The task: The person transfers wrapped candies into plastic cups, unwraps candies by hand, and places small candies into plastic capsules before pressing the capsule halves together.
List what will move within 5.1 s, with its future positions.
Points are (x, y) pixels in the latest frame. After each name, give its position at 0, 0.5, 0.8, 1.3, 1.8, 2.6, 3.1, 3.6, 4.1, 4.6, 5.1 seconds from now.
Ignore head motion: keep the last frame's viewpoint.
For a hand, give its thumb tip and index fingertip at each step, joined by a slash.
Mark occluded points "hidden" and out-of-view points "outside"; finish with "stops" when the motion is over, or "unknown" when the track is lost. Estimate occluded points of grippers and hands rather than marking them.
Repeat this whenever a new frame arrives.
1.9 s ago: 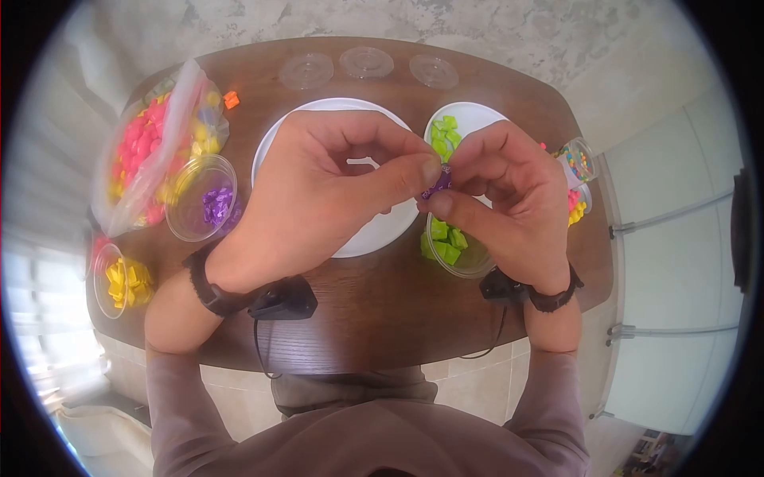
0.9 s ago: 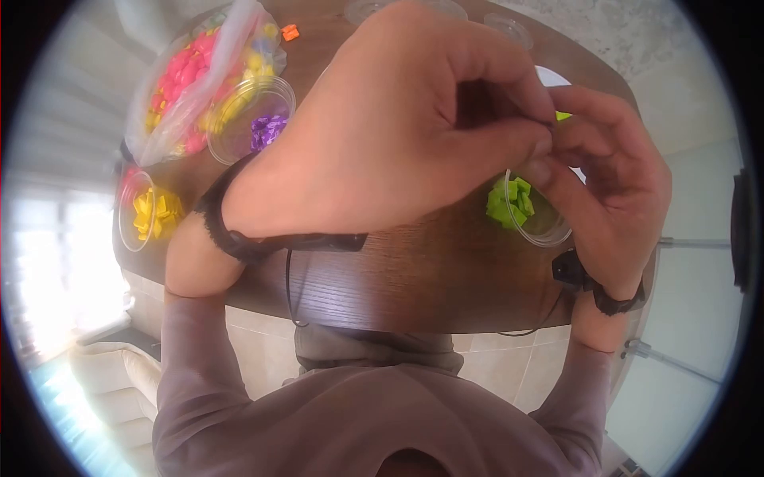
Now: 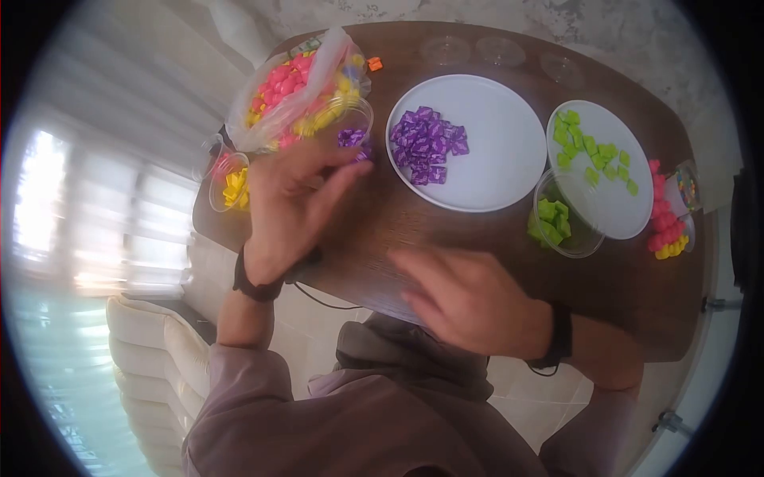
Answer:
purple wrapped candy: hidden hidden hidden hidden (413, 236) (407, 244) stops
left hand: (360, 169)/(357, 155) (370, 146)/(373, 133) (411, 137)/(421, 125) (411, 150)/(420, 134) (399, 250)/(399, 221) (396, 255)/(389, 222) (393, 254)/(394, 241) (390, 247)/(381, 238) (394, 250)/(395, 239) (398, 256)/(401, 242) (395, 256)/(397, 234)
right hand: (414, 296)/(407, 255) (408, 302)/(403, 289) (410, 306)/(406, 294) (412, 303)/(405, 292) (419, 242)/(404, 249) (417, 251)/(404, 252) (416, 245)/(405, 256) (418, 241)/(407, 259) (420, 241)/(404, 251) (413, 256)/(402, 254) (413, 265)/(405, 232)

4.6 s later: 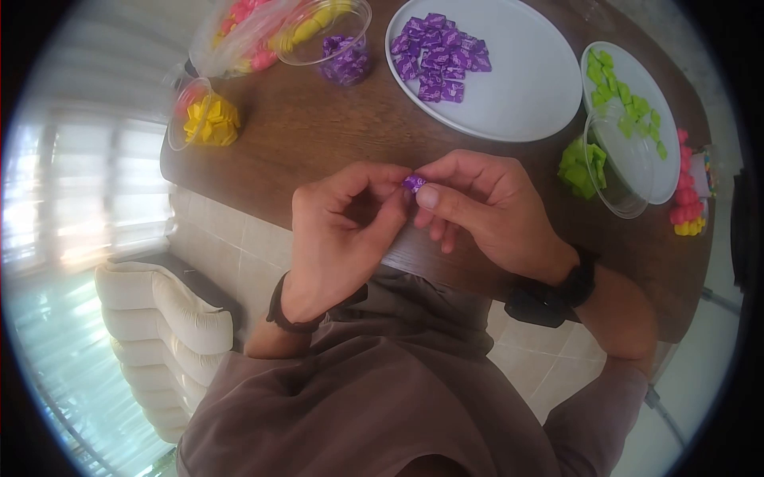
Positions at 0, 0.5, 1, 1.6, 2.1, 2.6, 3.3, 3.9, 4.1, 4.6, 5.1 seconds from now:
left hand: (403, 192)/(407, 173) (400, 191)/(402, 163) (300, 43)/(301, 16) (360, 130)/(424, 124) (335, 43)/(398, 21) (330, 99)/(385, 54) (331, 178)/(381, 90) (388, 289)/(422, 182) (373, 124)/(373, 87) (376, 118)/(372, 90) (459, 39)/(453, 52)
right hand: (426, 193)/(409, 189) (425, 205)/(412, 160) (431, 203)/(415, 162) (432, 201)/(415, 164) (429, 207)/(413, 167) (429, 208)/(413, 168) (429, 207)/(413, 168) (428, 202)/(412, 165) stops

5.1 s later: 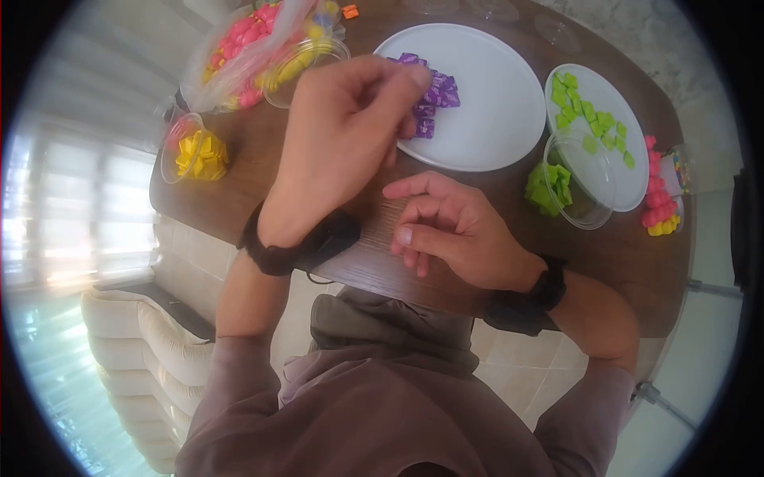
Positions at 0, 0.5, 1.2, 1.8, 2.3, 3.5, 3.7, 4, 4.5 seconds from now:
left hand: (424, 86)/(420, 96) (419, 88)/(434, 66) (388, 58)/(396, 45) (448, 76)/(450, 63) (505, 120)/(516, 121) (291, 34)/(296, 30) (394, 58)/(389, 37) (571, 94)/(566, 91) (458, 419)/(480, 409)
right hand: (404, 232)/(386, 197) (406, 230)/(390, 187) (388, 235)/(368, 210) (339, 174)/(331, 163) (348, 184)/(341, 169) (404, 247)/(388, 236) (400, 246)/(384, 239) (406, 247)/(394, 244) (510, 277)/(510, 262)

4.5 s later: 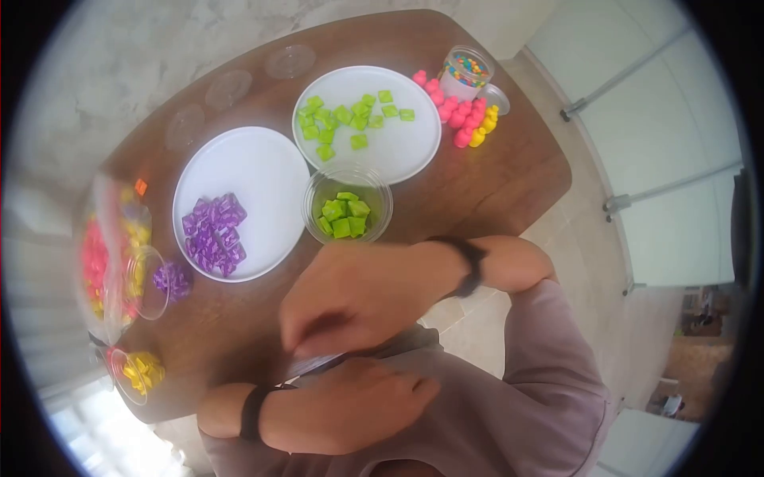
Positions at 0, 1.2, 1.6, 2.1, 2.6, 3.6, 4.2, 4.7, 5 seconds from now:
bunch of pink and yellow capsules: (462, 113) (462, 112) (467, 110) (466, 117) (478, 138) (468, 117) (463, 122) (461, 129) (455, 153)
left hand: (400, 414)/(413, 397) (493, 164)/(451, 110) (492, 165)/(457, 107) (493, 164)/(454, 109) (494, 172)/(455, 110) (487, 164)/(465, 101) (475, 161)/(462, 99) (468, 164)/(461, 107) (463, 189)/(453, 132)
right hand: (312, 345)/(306, 337) (478, 139)/(485, 101) (457, 73)/(446, 41) (444, 86)/(437, 88) (462, 110)/(462, 118) (465, 128)/(469, 108) (462, 132)/(463, 112) (458, 137)/(460, 118) (451, 162)/(452, 140)

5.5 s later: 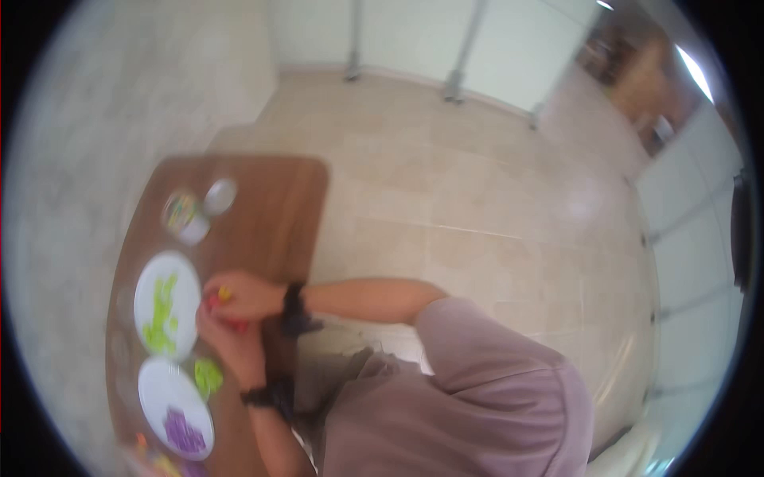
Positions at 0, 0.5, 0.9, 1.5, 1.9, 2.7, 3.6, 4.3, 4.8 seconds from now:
bunch of pink and yellow capsules: (220, 301) (223, 315) (223, 316) (218, 308) stops
pink plastic capsule: hidden hidden hidden hidden (239, 365) (232, 367) (231, 351) (183, 193) (196, 271)
left hand: (248, 313)/(205, 296) (269, 348)/(209, 342) (255, 350)/(224, 339) (262, 357)/(240, 346) (253, 367)/(231, 357) (245, 369)/(229, 359) (224, 366)/(228, 352) stops
right hand: (216, 312)/(209, 297) (224, 282)/(217, 266) (255, 328)/(228, 282) (253, 320)/(226, 291) (254, 363)/(237, 351) (228, 339)/(247, 360) (221, 328)/(226, 344) (185, 167)/(184, 186) (158, 196)/(169, 190)

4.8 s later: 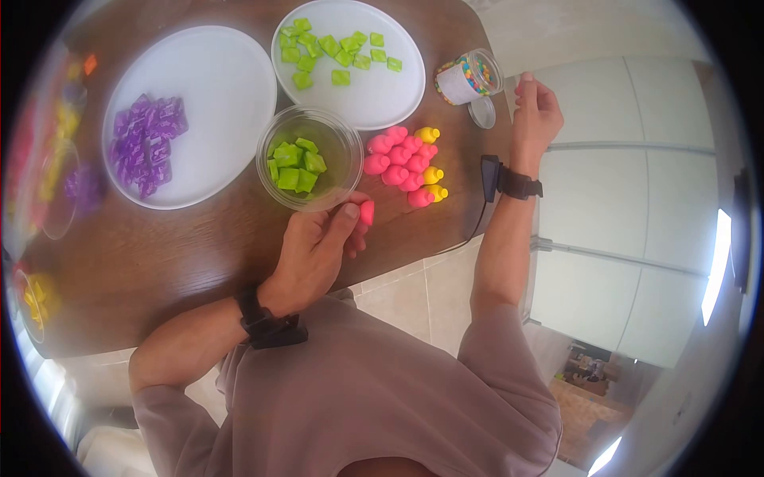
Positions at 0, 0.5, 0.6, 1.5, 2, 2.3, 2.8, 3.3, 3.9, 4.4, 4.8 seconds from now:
pink plastic capsule: (490, 160) (404, 210) (395, 213) (390, 232) (474, 189) (459, 194) (459, 194) (459, 194) (458, 195) (333, 269) (235, 231)
pink plastic capsule: (419, 198) (419, 198) (419, 198) (419, 198) (419, 198) (419, 198) (412, 207) (378, 230) (377, 244) (378, 248) (378, 251)
left hand: (354, 205)/(371, 211) (362, 207)/(371, 205) (364, 211)/(372, 208) (378, 228)/(379, 227) (382, 237)/(376, 235) (380, 241)/(375, 238) (379, 241)/(375, 237) (378, 249)/(383, 227) (373, 252)/(378, 238) (375, 264)/(386, 245) (357, 277)/(368, 261)
right hand: (525, 73)/(522, 80) (391, 219)/(402, 192) (383, 226)/(396, 198) (379, 244)/(383, 222) (462, 193)/(473, 182) (458, 202)/(476, 189) (405, 214)/(419, 199) (378, 246)/(381, 216) (459, 191)/(464, 178) (354, 265)/(351, 239) (276, 268)/(244, 242)

